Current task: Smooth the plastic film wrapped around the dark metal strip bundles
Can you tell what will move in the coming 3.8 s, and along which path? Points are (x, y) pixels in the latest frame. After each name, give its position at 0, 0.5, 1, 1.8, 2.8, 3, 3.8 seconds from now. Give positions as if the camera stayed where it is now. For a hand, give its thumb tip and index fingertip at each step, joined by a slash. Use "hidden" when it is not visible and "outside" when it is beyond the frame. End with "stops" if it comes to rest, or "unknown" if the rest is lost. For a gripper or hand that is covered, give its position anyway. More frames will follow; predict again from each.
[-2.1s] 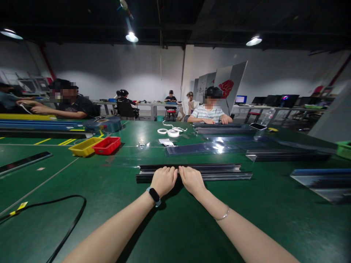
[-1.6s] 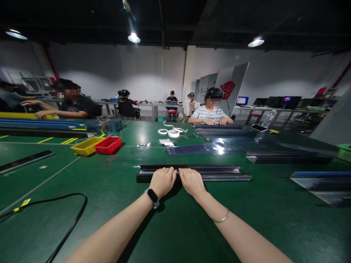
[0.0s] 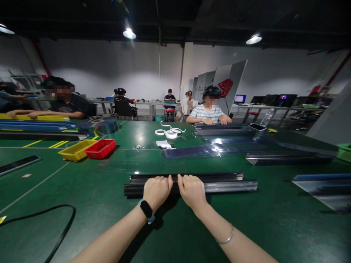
film-wrapped dark metal channel strip: (190, 185) (189, 184) (187, 184) (186, 183) (183, 183) stops

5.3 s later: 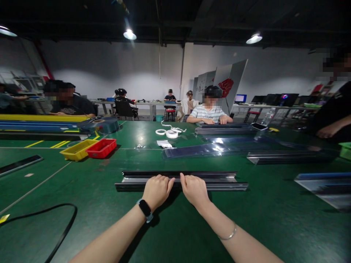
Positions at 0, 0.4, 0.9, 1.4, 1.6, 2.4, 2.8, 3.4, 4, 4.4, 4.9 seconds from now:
film-wrapped dark metal channel strip: (180, 182) (181, 182) (181, 182) (181, 182) (182, 182) (176, 181) (175, 181) (172, 180) stops

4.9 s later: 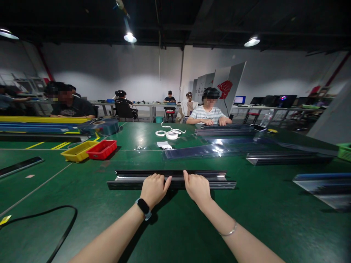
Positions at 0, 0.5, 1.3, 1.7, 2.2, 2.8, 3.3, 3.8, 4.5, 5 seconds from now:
left hand: (170, 178)/(163, 184) (172, 180)/(166, 184) (174, 181)/(169, 184) (174, 182)/(169, 183) (174, 183)/(171, 183) (174, 183)/(171, 184) (174, 181)/(169, 184) (172, 180)/(168, 184) (173, 181)/(168, 183) (172, 180)/(167, 186)
right hand: (186, 173)/(191, 182) (181, 177)/(183, 183) (179, 178)/(180, 182) (180, 178)/(180, 181) (179, 178)/(180, 183) (179, 178)/(181, 185) (178, 178)/(180, 183) (177, 179)/(179, 183) (180, 176)/(183, 182) (181, 176)/(184, 183)

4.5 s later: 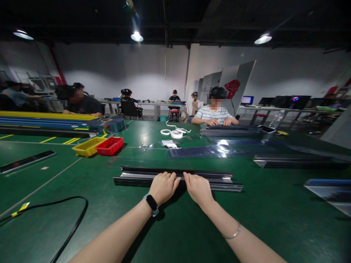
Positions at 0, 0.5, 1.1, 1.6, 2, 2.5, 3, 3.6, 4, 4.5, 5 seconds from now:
film-wrapped dark metal channel strip: (177, 179) (176, 180) (173, 180) (170, 180) (170, 180) (170, 180) (171, 180) (171, 179) (166, 178) (167, 177) (164, 179)
right hand: (187, 175)/(190, 181) (188, 175)/(191, 181) (189, 175)/(191, 181) (191, 173)/(193, 180) (186, 178)/(187, 183) (186, 177)/(187, 183) (187, 176)/(186, 179) (187, 177)/(187, 180) (187, 178)/(188, 183) (187, 185)/(185, 180) (190, 179)/(188, 179)

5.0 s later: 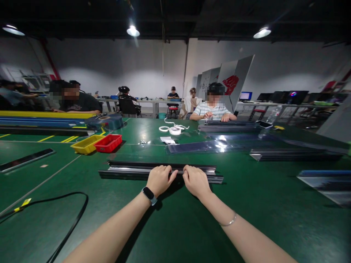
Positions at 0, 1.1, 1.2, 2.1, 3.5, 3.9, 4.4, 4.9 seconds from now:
film-wrapped dark metal channel strip: (161, 172) (157, 172) (156, 173) (152, 172) (151, 173) (151, 173) (151, 173) (149, 171)
left hand: (176, 172)/(171, 174) (176, 172)/(172, 177) (175, 171)/(171, 177) (176, 171)/(173, 173) (177, 172)/(171, 174) (179, 174)/(174, 176) (178, 173)/(171, 177) (183, 175)/(177, 177)

